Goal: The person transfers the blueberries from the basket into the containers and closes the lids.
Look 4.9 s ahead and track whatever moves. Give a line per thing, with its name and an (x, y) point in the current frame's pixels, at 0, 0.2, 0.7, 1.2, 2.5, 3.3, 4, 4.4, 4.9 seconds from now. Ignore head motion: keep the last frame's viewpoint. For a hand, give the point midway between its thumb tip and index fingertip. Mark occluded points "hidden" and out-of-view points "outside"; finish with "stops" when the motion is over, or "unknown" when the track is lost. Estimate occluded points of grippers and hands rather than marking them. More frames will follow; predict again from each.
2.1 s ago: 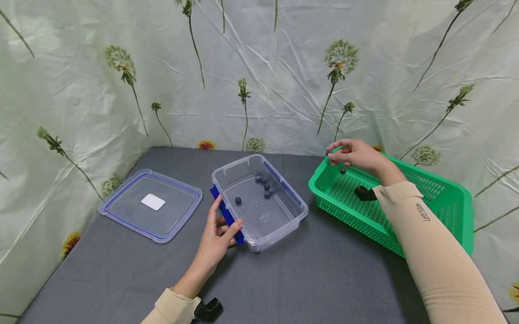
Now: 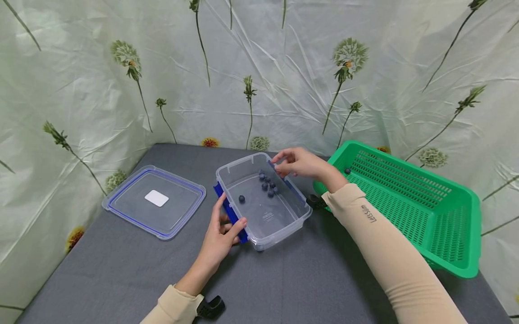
right hand: (272, 165) (276, 163) (288, 157) (305, 153) (340, 155) (348, 169) (349, 175) (344, 177) (343, 175)

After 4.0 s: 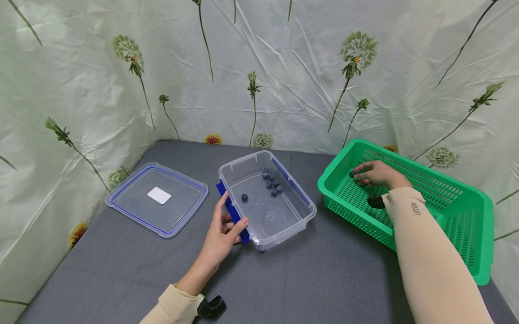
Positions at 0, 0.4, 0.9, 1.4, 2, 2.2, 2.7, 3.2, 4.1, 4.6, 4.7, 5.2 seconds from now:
blueberry: (352, 174) (349, 177) (349, 176) (348, 163) (345, 153) (336, 156) (312, 175) (290, 179) (265, 177) stops
right hand: (355, 174) (349, 176) (349, 175) (347, 162) (344, 154) (336, 157) (310, 177) (287, 179) (266, 177) (270, 180) stops

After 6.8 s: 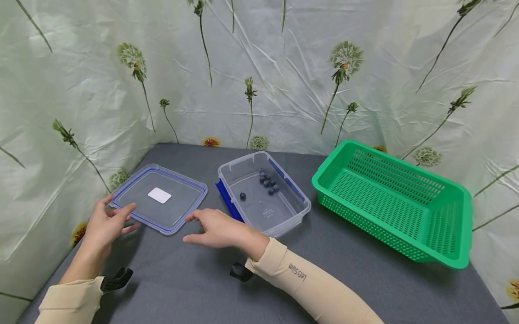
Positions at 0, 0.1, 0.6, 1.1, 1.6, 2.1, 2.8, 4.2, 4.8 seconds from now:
clear plastic lid with blue seal: (158, 198) (158, 198) (158, 198) (158, 198) (159, 199) (160, 207) (162, 219) (255, 185) (269, 186)
left hand: (117, 200) (115, 202) (116, 205) (118, 206) (124, 209) (124, 214) (122, 219) (206, 175) (222, 172)
right hand: (180, 232) (179, 232) (178, 222) (181, 207) (184, 211) (187, 215) unknown

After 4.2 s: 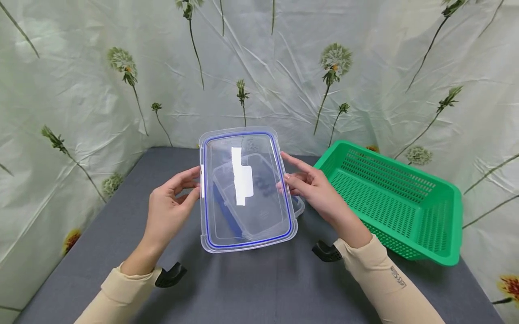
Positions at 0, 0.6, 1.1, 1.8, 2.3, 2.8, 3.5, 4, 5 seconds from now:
clear plastic lid with blue seal: (246, 188) (259, 188) (264, 179) (266, 155) (259, 145) (254, 156) (253, 179) (256, 187) (258, 190)
left hand: (197, 178) (212, 175) (213, 173) (218, 173) (220, 167) (220, 169) (220, 184) (224, 194) (225, 196)
right hand: (280, 165) (293, 169) (293, 166) (295, 167) (295, 157) (289, 156) (279, 168) (280, 175) (284, 183)

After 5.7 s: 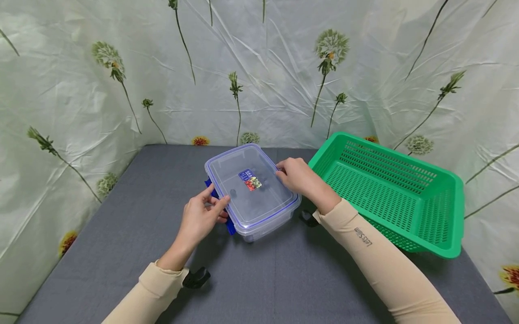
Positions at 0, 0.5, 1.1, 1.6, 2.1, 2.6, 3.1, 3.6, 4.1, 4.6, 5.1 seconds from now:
left hand: (218, 190) (219, 191) (214, 189) (213, 189) (208, 186) (206, 190) (212, 192) (209, 184) (213, 184) stops
right hand: (273, 170) (273, 171) (272, 178) (272, 180) (275, 185) (278, 185) (276, 186) (274, 180) stops

